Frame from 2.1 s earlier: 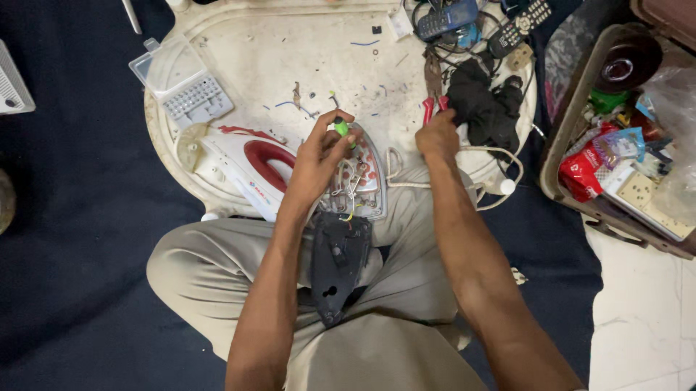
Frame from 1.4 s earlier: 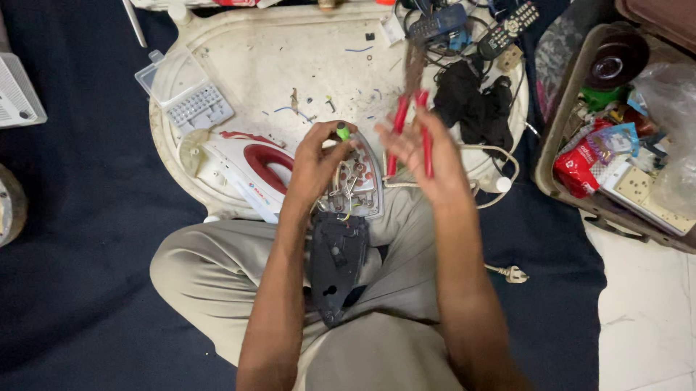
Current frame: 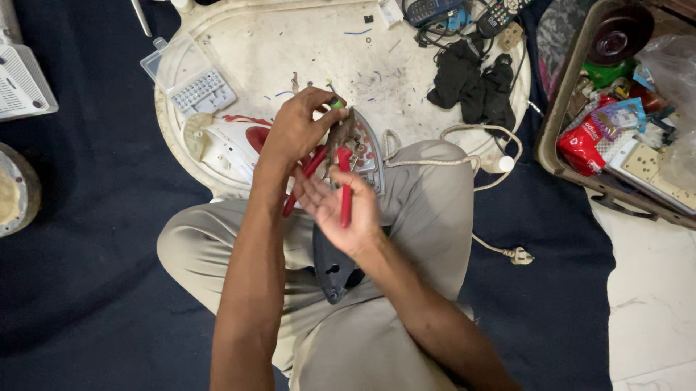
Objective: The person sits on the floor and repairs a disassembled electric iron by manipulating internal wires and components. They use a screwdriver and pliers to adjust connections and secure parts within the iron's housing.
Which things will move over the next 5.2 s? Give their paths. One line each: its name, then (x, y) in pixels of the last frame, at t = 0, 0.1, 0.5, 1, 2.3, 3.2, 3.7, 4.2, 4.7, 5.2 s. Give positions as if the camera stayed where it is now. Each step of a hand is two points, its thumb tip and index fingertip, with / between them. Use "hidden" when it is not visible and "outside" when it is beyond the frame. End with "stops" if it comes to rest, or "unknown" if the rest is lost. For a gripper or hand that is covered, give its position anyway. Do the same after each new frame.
red-handled pliers: (332, 163) (333, 163) (329, 162) (335, 170) (357, 171) (366, 164) (367, 165) (362, 177) (343, 177) (336, 167)
green screwdriver: (336, 106) (335, 107) (333, 110) (335, 114) (338, 119) (336, 122) (332, 126) (327, 116) hidden hidden
left hand: (342, 111)/(335, 102) (339, 111)/(332, 101) (337, 115)/(331, 103) (339, 119)/(333, 105) (357, 120)/(361, 140) (354, 122)/(362, 138) (351, 124)/(368, 145) (332, 121)/(322, 103) (347, 119)/(345, 107) (348, 115)/(344, 106)
right hand: (339, 173)/(335, 174) (335, 173)/(335, 173) (330, 159)/(315, 163) (326, 160)/(321, 173) (347, 166)/(344, 178) (360, 161)/(360, 174) (364, 162)/(363, 174) (359, 173)/(339, 187) (332, 181)/(314, 179) (319, 160)/(300, 161)

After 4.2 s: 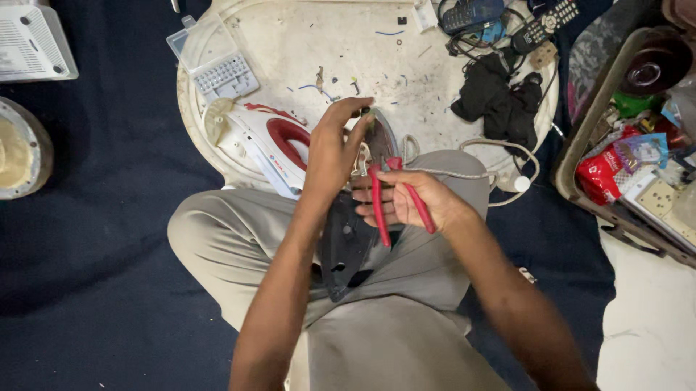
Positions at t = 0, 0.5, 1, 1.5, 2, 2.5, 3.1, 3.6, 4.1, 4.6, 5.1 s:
red-handled pliers: (387, 177) (369, 175) (360, 165) (359, 170) (365, 171) (368, 171) (384, 162) (375, 167) (360, 169) (352, 168) (360, 173)
left hand: (368, 118)/(359, 100) (381, 118)/(380, 106) (382, 114)/(378, 105) (378, 113)/(376, 104) (375, 112)/(368, 105) (369, 107)/(362, 101) (365, 105)/(355, 101) (369, 110)/(362, 100) (378, 116)/(373, 105) (380, 117)/(372, 106) (376, 115)/(364, 106)
right hand: (384, 173)/(362, 185) (358, 178)/(339, 175) (344, 156)/(325, 155) (351, 159)/(328, 163) (355, 163)/(334, 171) (357, 162)/(338, 176) (373, 161)/(368, 178) (364, 164)/(346, 183) (342, 160)/(328, 161) (336, 159)/(323, 158) (351, 169)/(329, 173)

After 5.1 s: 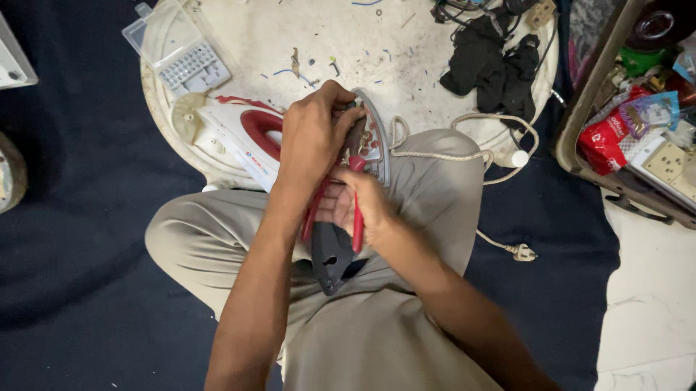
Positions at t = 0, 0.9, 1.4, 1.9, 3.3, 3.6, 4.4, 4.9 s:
red-handled pliers: (348, 171) (387, 152) (371, 171) (354, 175) (383, 167) (389, 159) (345, 167) (360, 172)
green screwdriver: hidden (338, 111) (351, 102) hidden hidden (343, 111) (363, 100) (355, 105)
left hand: (360, 108)/(345, 98) (353, 104)/(329, 110) (363, 102)/(354, 90) (377, 110)/(369, 98) (366, 103)/(342, 108) (359, 97)/(337, 103) (366, 106)/(367, 85) (363, 106)/(354, 94)
right hand: (338, 167)/(314, 173) (383, 162)/(386, 180) (362, 168)/(346, 181) (330, 164)/(319, 155) (376, 169)/(370, 192) (386, 161)/(372, 191) (320, 170)/(315, 165) (343, 171)/(325, 179)

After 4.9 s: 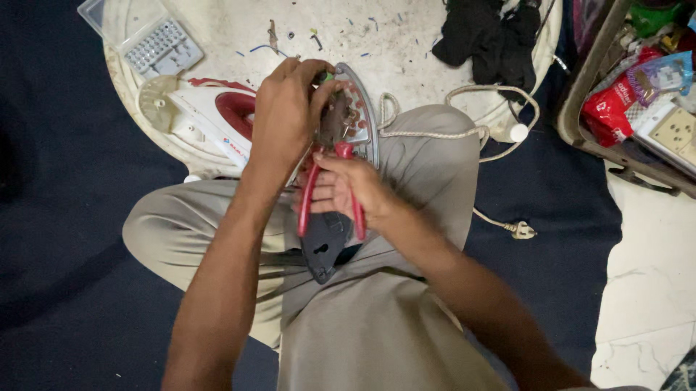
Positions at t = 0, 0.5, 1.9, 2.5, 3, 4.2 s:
red-handled pliers: (334, 155) (372, 132) (374, 46) (378, 47) (374, 58) (374, 58)
left hand: (336, 80)/(326, 67) (327, 79)/(309, 75) (345, 77)/(324, 60) (336, 78)/(315, 66) (331, 80)/(326, 51) (345, 73)/(340, 58)
right hand: (321, 154)/(303, 164) (371, 139)/(369, 169) (378, 68)/(391, 37) (379, 75)/(371, 53) (345, 111)/(345, 96) (349, 112)/(346, 101)

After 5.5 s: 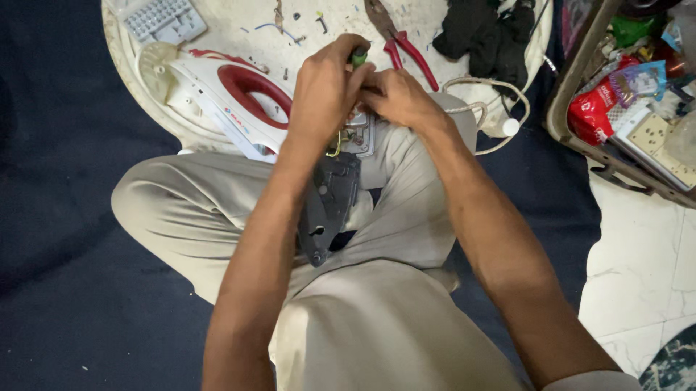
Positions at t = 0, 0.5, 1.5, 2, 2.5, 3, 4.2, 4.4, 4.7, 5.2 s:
left hand: (367, 65)/(360, 43) (367, 62)/(346, 49) (364, 56)/(345, 43) (355, 70)/(348, 64) (352, 73)/(345, 66) (355, 81)/(345, 72) (346, 94)/(343, 82) (351, 97)/(340, 89) (346, 86)/(338, 82) (342, 91)/(336, 86)

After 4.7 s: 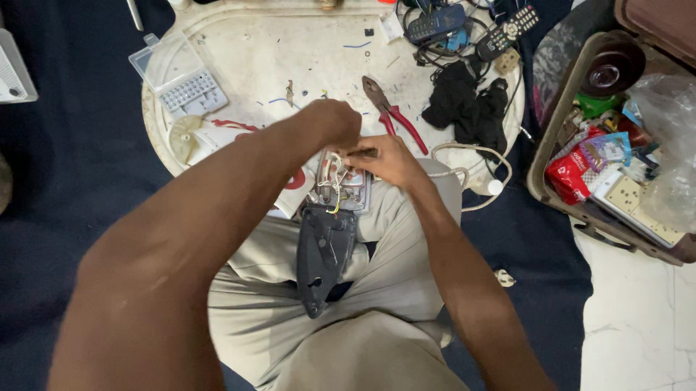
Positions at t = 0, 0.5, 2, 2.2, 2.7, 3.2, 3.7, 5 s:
left hand: (349, 149)/(342, 145) (345, 153)/(340, 149) (337, 162)/(330, 159) (332, 157)/(328, 154) (341, 155)/(335, 150) (338, 156)/(333, 151) (343, 153)/(338, 148) (351, 141)/(338, 130)

